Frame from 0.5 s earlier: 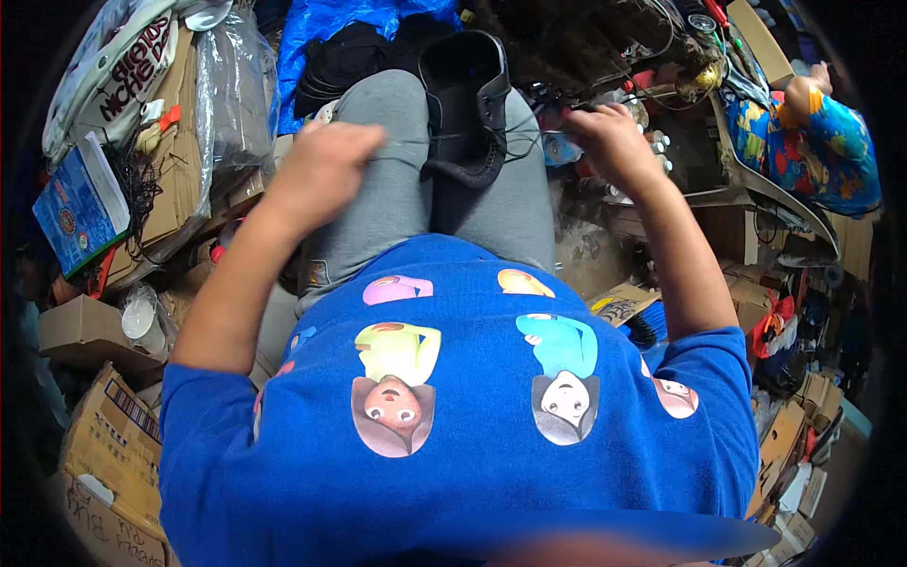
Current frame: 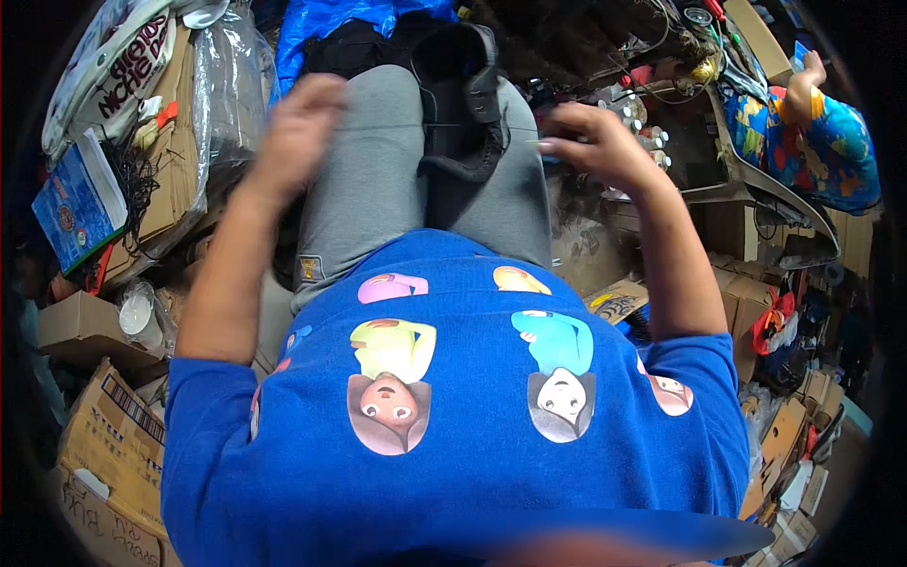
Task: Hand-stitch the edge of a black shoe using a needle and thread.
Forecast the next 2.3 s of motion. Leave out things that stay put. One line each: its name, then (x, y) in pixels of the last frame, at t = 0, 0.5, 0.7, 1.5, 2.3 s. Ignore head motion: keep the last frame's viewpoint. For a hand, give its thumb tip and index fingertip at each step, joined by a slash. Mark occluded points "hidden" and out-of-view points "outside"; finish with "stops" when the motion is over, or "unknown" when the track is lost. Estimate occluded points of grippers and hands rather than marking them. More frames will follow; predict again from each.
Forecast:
stitching needle tool: (539, 133) (516, 110) (511, 119) (508, 122) (507, 132)
left hand: (336, 106)/(349, 91) (470, 108)/(479, 75) (479, 112)/(486, 87) (484, 123)/(490, 112) (480, 125)/(490, 115)
right hand: (541, 145)/(556, 141) (533, 115)/(523, 98) (532, 119)/(519, 103) (531, 124)/(519, 113) (521, 142)/(510, 129)

